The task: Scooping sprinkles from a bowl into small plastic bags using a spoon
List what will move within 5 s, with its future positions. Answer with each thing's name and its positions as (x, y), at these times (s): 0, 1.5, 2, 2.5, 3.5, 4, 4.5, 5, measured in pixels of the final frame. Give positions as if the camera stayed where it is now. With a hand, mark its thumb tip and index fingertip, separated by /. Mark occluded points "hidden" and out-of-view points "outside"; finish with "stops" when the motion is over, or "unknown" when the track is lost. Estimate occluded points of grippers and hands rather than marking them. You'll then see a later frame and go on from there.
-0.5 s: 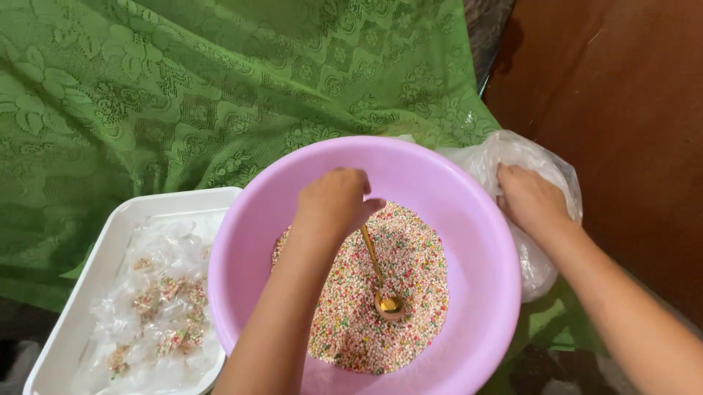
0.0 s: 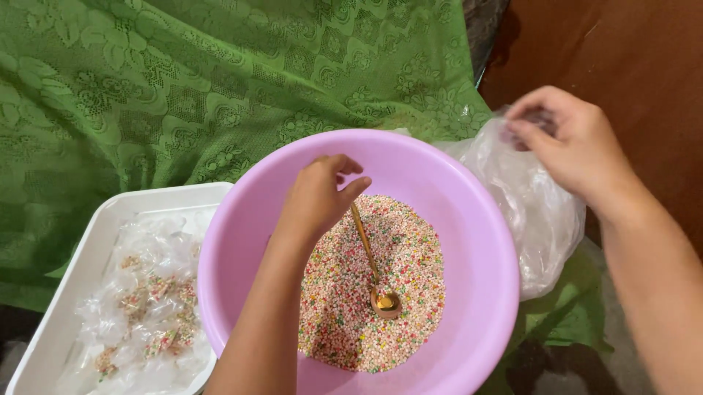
long gold spoon: (371, 263) (371, 263) (371, 263) (371, 263) (371, 263) (372, 263) (377, 209) (362, 185)
small narrow clear plastic bag: (509, 128) (325, 216) (338, 210) (328, 200) (341, 166) (294, 221) (294, 227) (292, 231)
left hand: (368, 184)/(361, 172) (327, 158)/(324, 154) (345, 162)/(341, 162) (356, 164)/(344, 152) (304, 170)/(287, 180) (301, 147)/(310, 152) (305, 149)/(314, 161) (309, 151)/(312, 168)
right hand: (509, 129)/(504, 115) (469, 220)/(452, 195) (489, 180)/(488, 190) (405, 135)/(404, 123) (394, 116)/(391, 125) (353, 212)/(357, 205) (366, 182)/(369, 183) (375, 156)/(371, 172)

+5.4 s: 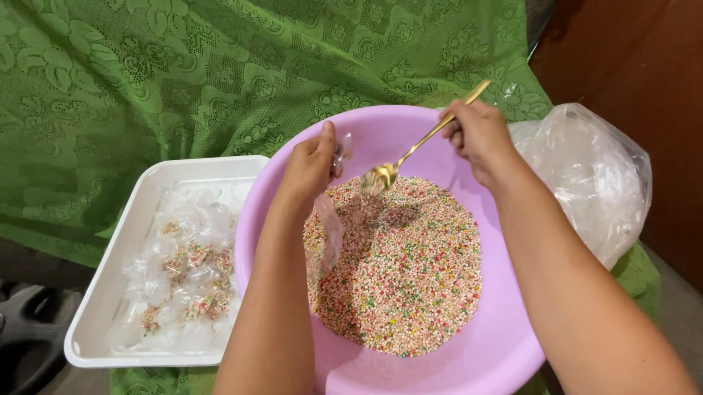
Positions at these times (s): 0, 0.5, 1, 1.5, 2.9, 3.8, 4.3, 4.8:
long gold spoon: (424, 139) (460, 107) (453, 111) (451, 113) (418, 125) (418, 127) (438, 120) (432, 140)
small narrow clear plastic bag: (327, 213) (330, 214) (337, 224) (347, 231) (349, 204) (338, 212) (341, 204) (338, 206)
left hand: (334, 123)/(346, 155) (353, 136)/(356, 150) (363, 147)/(358, 163) (379, 180)/(377, 171) (378, 148)/(369, 122) (361, 132)/(393, 166) (377, 149)/(374, 152) (376, 153)/(374, 155)
right hand: (454, 104)/(443, 116) (500, 79)/(489, 88) (489, 82)/(480, 92) (486, 78)/(475, 91) (374, 134)/(380, 121) (384, 134)/(390, 129) (396, 118)/(402, 113) (389, 134)/(393, 126)

